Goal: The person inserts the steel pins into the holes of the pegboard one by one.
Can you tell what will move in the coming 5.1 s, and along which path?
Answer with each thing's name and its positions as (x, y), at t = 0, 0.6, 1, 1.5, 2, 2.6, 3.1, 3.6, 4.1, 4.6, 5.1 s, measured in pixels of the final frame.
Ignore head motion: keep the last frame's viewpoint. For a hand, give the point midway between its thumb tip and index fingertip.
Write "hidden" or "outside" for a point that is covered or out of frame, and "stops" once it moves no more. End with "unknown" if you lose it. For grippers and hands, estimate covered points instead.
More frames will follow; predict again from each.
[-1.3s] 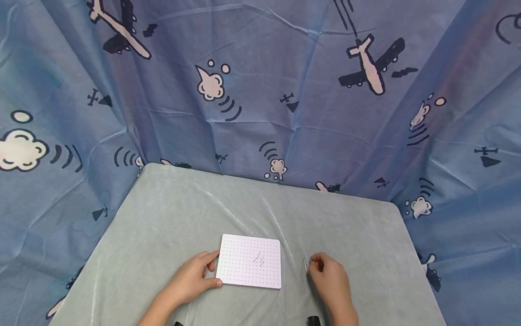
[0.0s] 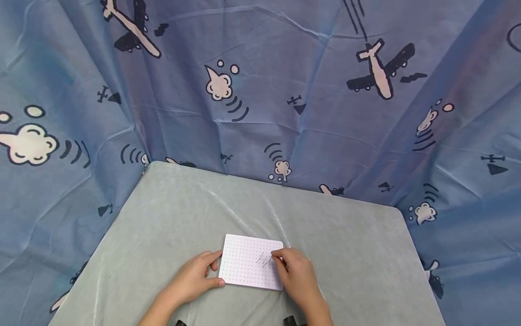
right hand: (282, 256) (280, 258) (279, 260) (282, 257) (308, 255) (316, 266) (317, 267) (317, 267) (318, 268) (320, 264) (322, 258)

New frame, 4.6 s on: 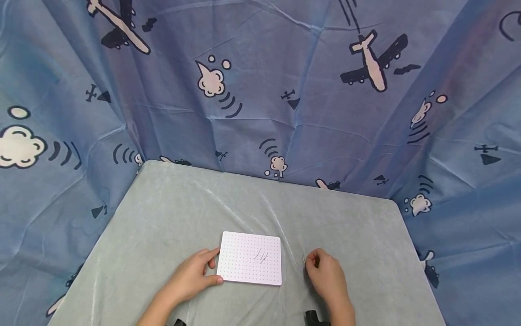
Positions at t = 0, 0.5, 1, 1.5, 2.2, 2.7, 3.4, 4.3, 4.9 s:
thin steel pin: hidden (307, 253) (287, 248) (272, 251) stops
right hand: (317, 259) (319, 253) (298, 250) (286, 251) (282, 252) (282, 250) (307, 247) (314, 261) (314, 262)

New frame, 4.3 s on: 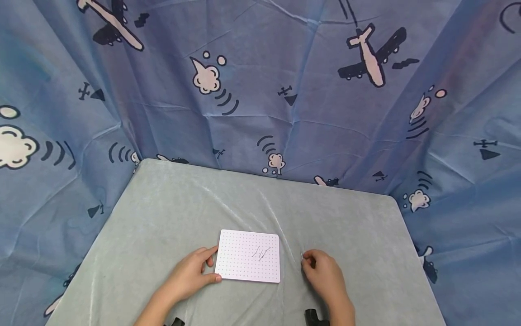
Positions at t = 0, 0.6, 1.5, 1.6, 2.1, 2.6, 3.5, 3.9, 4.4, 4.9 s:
thin steel pin: hidden hidden hidden (305, 256) (305, 250) (292, 251) (269, 253) stops
right hand: (312, 259) (312, 259) (315, 257) (315, 254) (315, 249) (302, 251) (280, 255) (278, 256) (277, 255) (290, 250)

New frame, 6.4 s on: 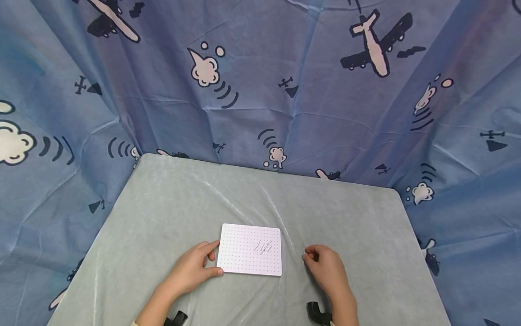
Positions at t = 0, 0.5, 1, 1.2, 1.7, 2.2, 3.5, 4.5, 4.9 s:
thin steel pin: hidden hidden hidden hidden hidden (308, 244) (279, 247) (270, 251) (269, 253)
right hand: (313, 254) (313, 253) (316, 256) (316, 256) (318, 254) (320, 246) (290, 247) (281, 253) (280, 253)

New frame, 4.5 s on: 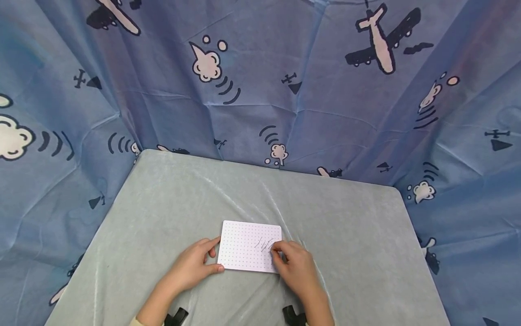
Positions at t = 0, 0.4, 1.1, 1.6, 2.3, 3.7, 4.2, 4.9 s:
right hand: (282, 251) (281, 251) (283, 249) (300, 241) (312, 247) (314, 246) (320, 244) (317, 239)

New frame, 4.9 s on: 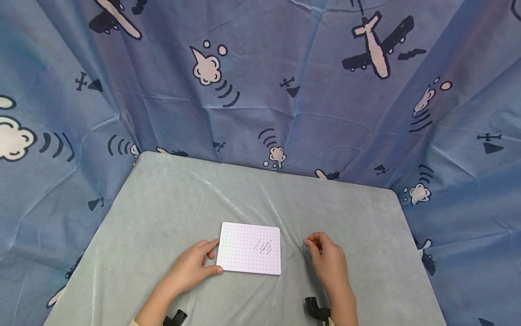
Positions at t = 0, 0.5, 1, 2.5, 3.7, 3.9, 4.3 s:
thin steel pin: (305, 244) (293, 240) (280, 243) (275, 244) stops
right hand: (315, 241) (303, 238) (292, 241) (286, 242) (307, 244) stops

